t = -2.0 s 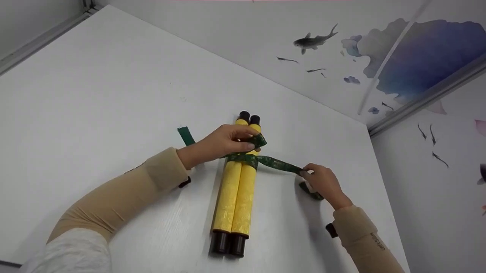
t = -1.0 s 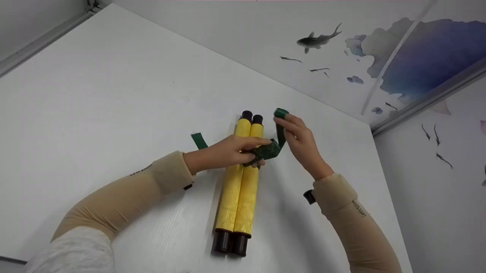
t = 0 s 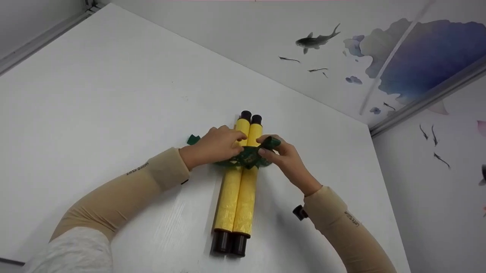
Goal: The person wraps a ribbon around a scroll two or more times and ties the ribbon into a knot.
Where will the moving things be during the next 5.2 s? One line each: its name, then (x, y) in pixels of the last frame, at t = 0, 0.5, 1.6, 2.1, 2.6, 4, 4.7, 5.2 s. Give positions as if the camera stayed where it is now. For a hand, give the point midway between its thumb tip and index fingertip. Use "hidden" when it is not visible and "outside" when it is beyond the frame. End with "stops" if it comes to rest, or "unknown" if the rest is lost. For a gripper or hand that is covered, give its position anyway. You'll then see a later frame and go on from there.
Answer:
green patterned ribbon: (249, 156) (247, 157) (246, 156) (249, 159) (255, 154) (242, 159) stops
left hand: (249, 145) (236, 150) (213, 151) (248, 194) unknown
right hand: (261, 147) (263, 149) (264, 148) (264, 151) (263, 151) (236, 206) (245, 207) (250, 199)

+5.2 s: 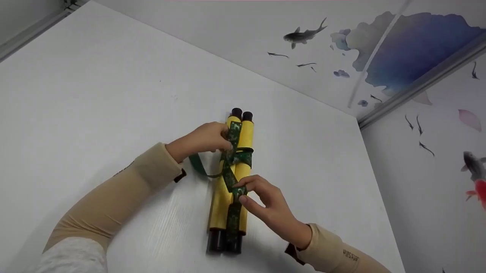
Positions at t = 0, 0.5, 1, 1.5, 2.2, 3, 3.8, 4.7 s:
green patterned ribbon: (232, 158) (231, 158) (254, 163) (250, 161) (247, 152) stops
left hand: (233, 146) (232, 144) (253, 170) (252, 166) (253, 146) (244, 150) (250, 145) (251, 148)
right hand: (244, 196) (252, 180) (264, 165) (264, 161) (253, 150) (256, 145) (259, 146) (254, 150)

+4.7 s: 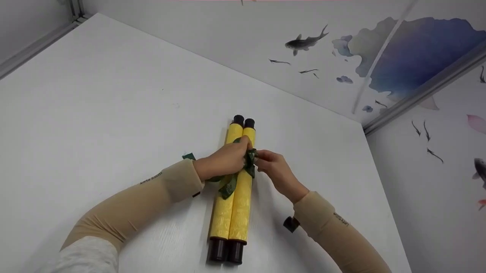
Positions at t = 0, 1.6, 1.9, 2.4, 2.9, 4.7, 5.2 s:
green patterned ribbon: (249, 162) (248, 162) (247, 161) (248, 163) (244, 166) (236, 167) (237, 166)
left hand: (252, 155) (245, 173) (243, 172) unknown
right hand: (255, 157) (265, 155) (262, 155) (263, 155) (266, 155) (260, 169) (245, 183)

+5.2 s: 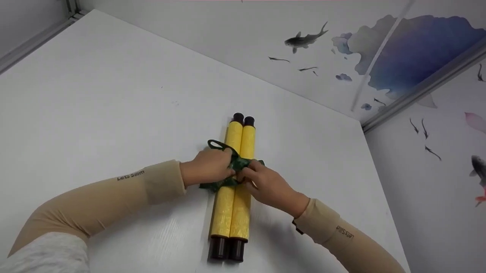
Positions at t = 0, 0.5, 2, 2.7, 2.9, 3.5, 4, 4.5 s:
left hand: (234, 167) (229, 178) (219, 156) (209, 159) (203, 160) (195, 158) (225, 174) (229, 161)
right hand: (246, 182) (258, 171) (269, 158) (271, 163) (271, 167) (276, 172) (254, 164) (240, 164)

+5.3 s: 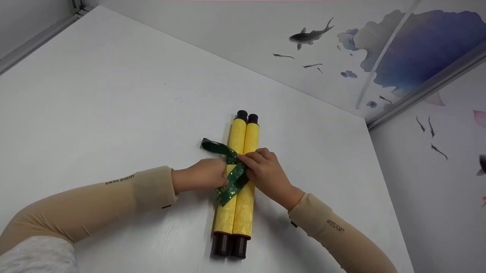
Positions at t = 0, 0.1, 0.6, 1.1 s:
left hand: (226, 183) (225, 183) (228, 148) (217, 152)
right hand: (246, 163) (251, 161) (264, 163) (273, 164)

